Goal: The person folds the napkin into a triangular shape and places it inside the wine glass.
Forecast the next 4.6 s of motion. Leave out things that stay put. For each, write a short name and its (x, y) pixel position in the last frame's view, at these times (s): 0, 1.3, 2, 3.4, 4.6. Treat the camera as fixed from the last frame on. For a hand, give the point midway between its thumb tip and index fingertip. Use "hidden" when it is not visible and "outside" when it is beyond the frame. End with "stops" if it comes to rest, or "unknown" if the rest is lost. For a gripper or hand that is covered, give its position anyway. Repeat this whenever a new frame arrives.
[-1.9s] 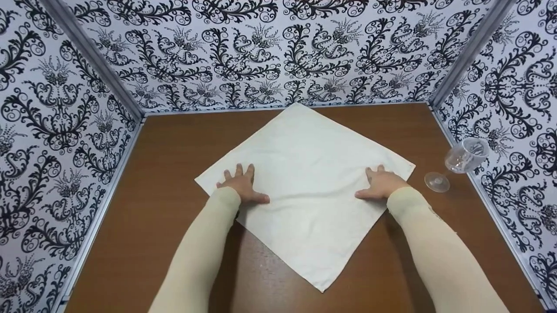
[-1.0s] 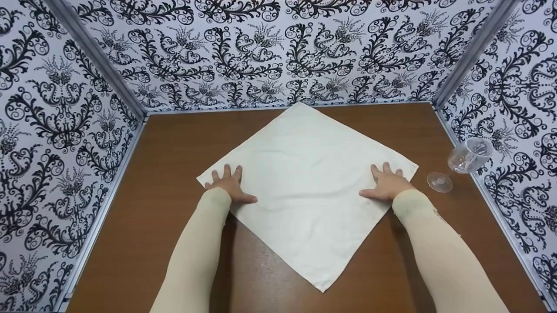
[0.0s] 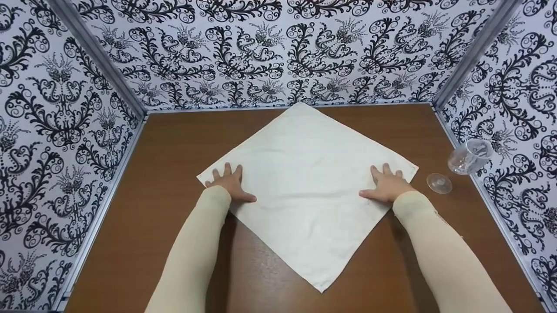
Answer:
left hand: (250, 184) (285, 231) (280, 224) (272, 209) (271, 203)
right hand: (367, 181) (343, 225) (343, 220) (357, 205) (355, 199)

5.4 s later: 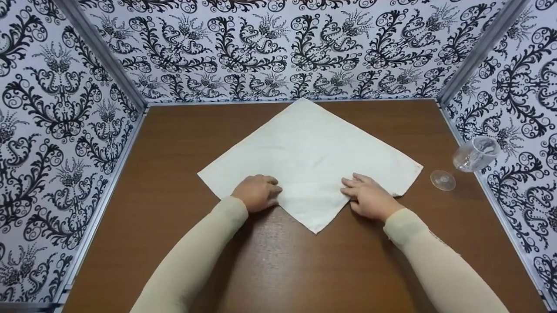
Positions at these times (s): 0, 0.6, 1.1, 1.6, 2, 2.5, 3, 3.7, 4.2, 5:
left hand: (282, 199) (280, 197) (275, 180) (284, 193) (285, 196) (284, 195) (283, 179) (295, 193) (292, 187) (285, 181)
right hand: (347, 197) (346, 198) (345, 176) (339, 189) (339, 194) (341, 195) (335, 180) (332, 194) (336, 186) (336, 182)

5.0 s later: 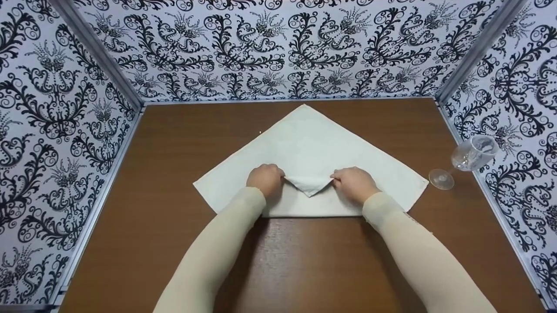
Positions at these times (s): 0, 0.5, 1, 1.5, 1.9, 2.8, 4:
left hand: (283, 181) (293, 173) (293, 178) (299, 181) (299, 177) stops
right hand: (334, 181) (326, 172) (325, 173) (323, 184) (321, 177) stops

